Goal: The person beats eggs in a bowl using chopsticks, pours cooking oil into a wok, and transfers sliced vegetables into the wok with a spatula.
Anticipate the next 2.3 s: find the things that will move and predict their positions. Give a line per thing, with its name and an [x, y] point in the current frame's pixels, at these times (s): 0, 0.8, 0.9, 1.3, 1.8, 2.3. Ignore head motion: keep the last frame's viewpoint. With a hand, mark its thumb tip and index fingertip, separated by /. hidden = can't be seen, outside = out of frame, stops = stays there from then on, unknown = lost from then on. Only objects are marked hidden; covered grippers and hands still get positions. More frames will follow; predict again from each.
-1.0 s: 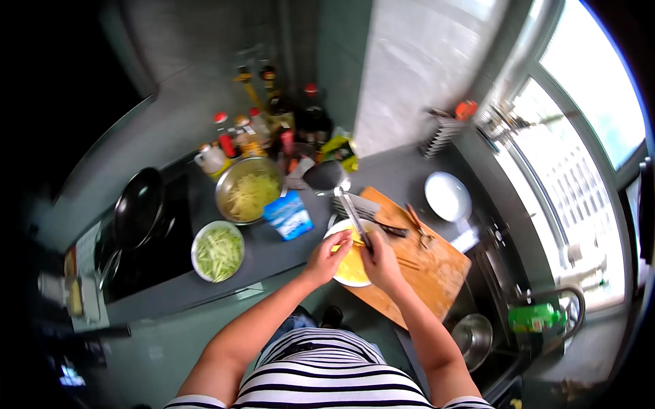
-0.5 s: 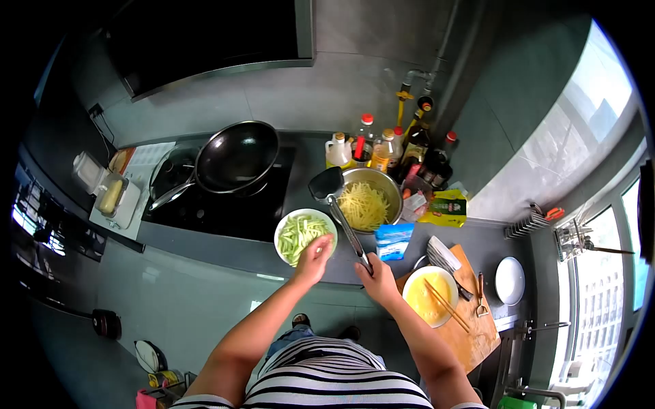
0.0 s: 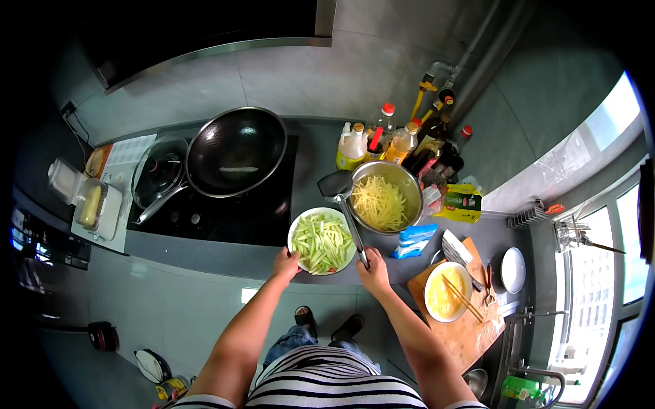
metal spatula with dark handle: [347, 215] [339, 207] [335, 203] [294, 184] [220, 192] [240, 168]
white bowl of sliced green vegetables: [322, 241] [306, 249] [301, 248] [253, 228] [210, 179] [205, 177]
left hand: [298, 251]/[298, 251] [274, 258]/[279, 256] [269, 258]/[276, 256] [211, 243]/[225, 239] [175, 186]/[187, 192] [178, 175]/[183, 185]
right hand: [360, 260]/[364, 255] [340, 267]/[341, 260] [336, 266]/[338, 263] [327, 250]/[336, 254] [273, 212]/[284, 205] [280, 184]/[291, 176]

